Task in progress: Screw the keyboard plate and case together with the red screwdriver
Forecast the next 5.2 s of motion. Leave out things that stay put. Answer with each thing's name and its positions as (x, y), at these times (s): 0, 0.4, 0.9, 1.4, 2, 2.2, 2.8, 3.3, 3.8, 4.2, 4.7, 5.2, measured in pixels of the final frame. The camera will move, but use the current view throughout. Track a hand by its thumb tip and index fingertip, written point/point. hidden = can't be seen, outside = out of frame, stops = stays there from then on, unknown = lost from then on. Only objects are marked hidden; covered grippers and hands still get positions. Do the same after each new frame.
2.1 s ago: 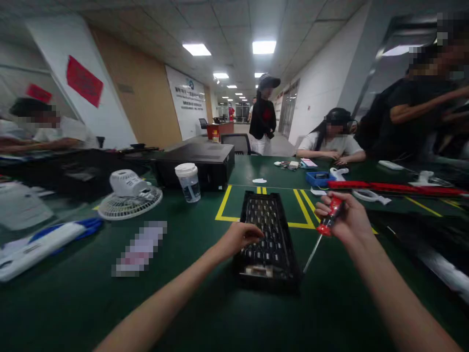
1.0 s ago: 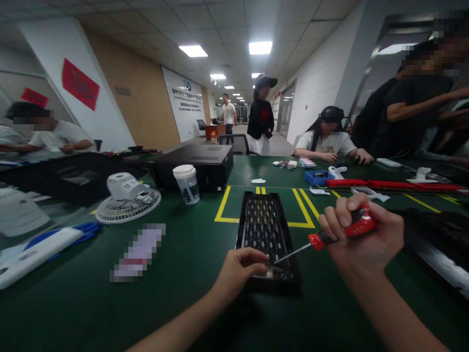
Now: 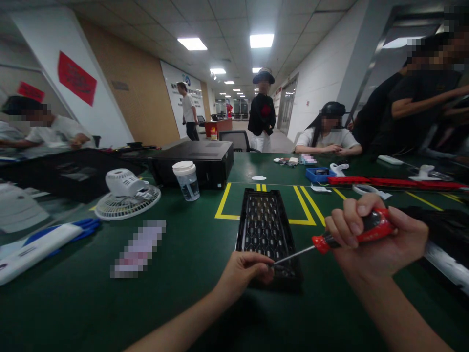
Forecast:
red and black screwdriver: (336, 239) (337, 247) (337, 245) (298, 215) (287, 223) (287, 222) (286, 223) (282, 224) stops
left hand: (270, 265)/(273, 263) (272, 268)/(277, 269) (264, 254)/(272, 251) (239, 237)/(239, 229) stops
right hand: (392, 206)/(372, 216) (403, 221)/(375, 233) (404, 216)/(376, 229) (309, 183)/(303, 193) (287, 195)/(284, 203) (286, 196)/(284, 204) (284, 198)/(282, 206) (289, 204)/(274, 211) (291, 208)/(278, 211) (288, 207)/(277, 208) (283, 208)/(277, 209) (282, 207)/(281, 210)

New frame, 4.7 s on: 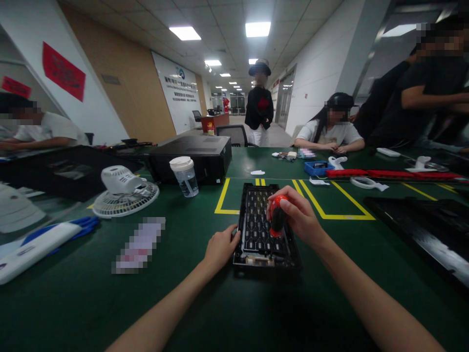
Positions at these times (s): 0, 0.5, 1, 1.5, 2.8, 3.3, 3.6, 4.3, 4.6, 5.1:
right hand: (281, 201)/(275, 202) (280, 200)/(280, 203) (277, 203)/(284, 205) (272, 205)/(284, 205) (285, 196)/(275, 207) (283, 197)/(275, 206) (282, 197)/(277, 206) (281, 198)/(283, 208) (280, 200)/(286, 208) (275, 203)/(288, 208)

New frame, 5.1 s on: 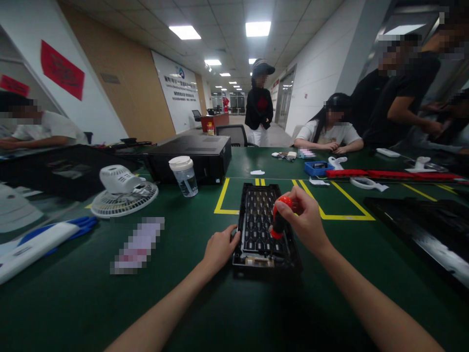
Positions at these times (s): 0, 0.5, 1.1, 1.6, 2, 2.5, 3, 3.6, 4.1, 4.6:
right hand: (276, 203)/(288, 209) (271, 209)/(286, 207) (271, 208)/(271, 206) (274, 210)/(275, 206) (284, 203)/(285, 208) (294, 195)/(281, 205) (294, 196)/(283, 205) (291, 198)/(281, 202) (291, 201)/(284, 202) (290, 202)/(288, 204)

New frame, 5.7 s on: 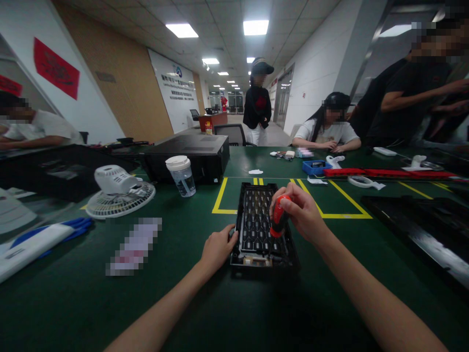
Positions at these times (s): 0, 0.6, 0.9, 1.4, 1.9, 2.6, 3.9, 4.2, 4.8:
right hand: (280, 201)/(287, 204) (275, 201)/(288, 206) (274, 203)/(287, 205) (273, 201)/(288, 205) (274, 202)/(291, 205) (278, 197)/(278, 197) (292, 193)/(283, 205) (293, 193)/(280, 204) (289, 194)/(279, 203)

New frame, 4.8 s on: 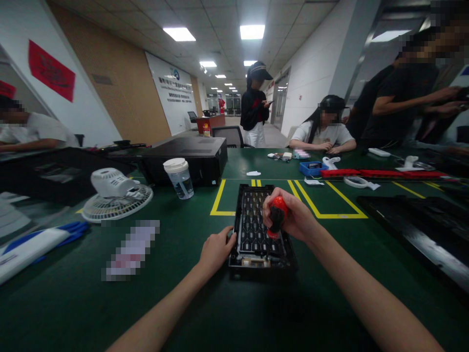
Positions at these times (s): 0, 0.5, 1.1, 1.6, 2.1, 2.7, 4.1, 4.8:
right hand: (283, 196)/(274, 204) (283, 196)/(277, 202) (283, 198)/(281, 202) (282, 197)/(285, 201) (278, 199)/(283, 202) (273, 203)/(280, 205) (265, 202)/(281, 208) (267, 198)/(283, 206)

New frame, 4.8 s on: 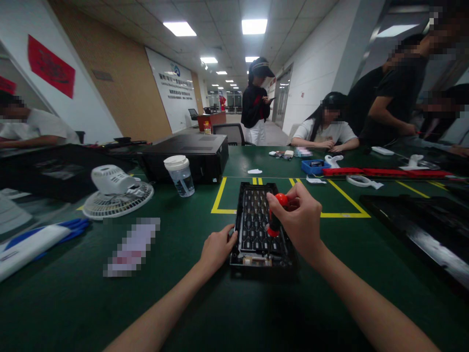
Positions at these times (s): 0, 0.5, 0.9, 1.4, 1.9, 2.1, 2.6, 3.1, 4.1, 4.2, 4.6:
right hand: (271, 196)/(288, 205) (270, 197)/(287, 202) (269, 199)/(273, 204) (287, 191)/(277, 205) (289, 194)/(276, 207) (290, 191)/(276, 203) (292, 193)/(276, 202) (289, 198)/(277, 202) (285, 204)/(283, 202) (284, 204)/(284, 201) (281, 204)/(283, 202)

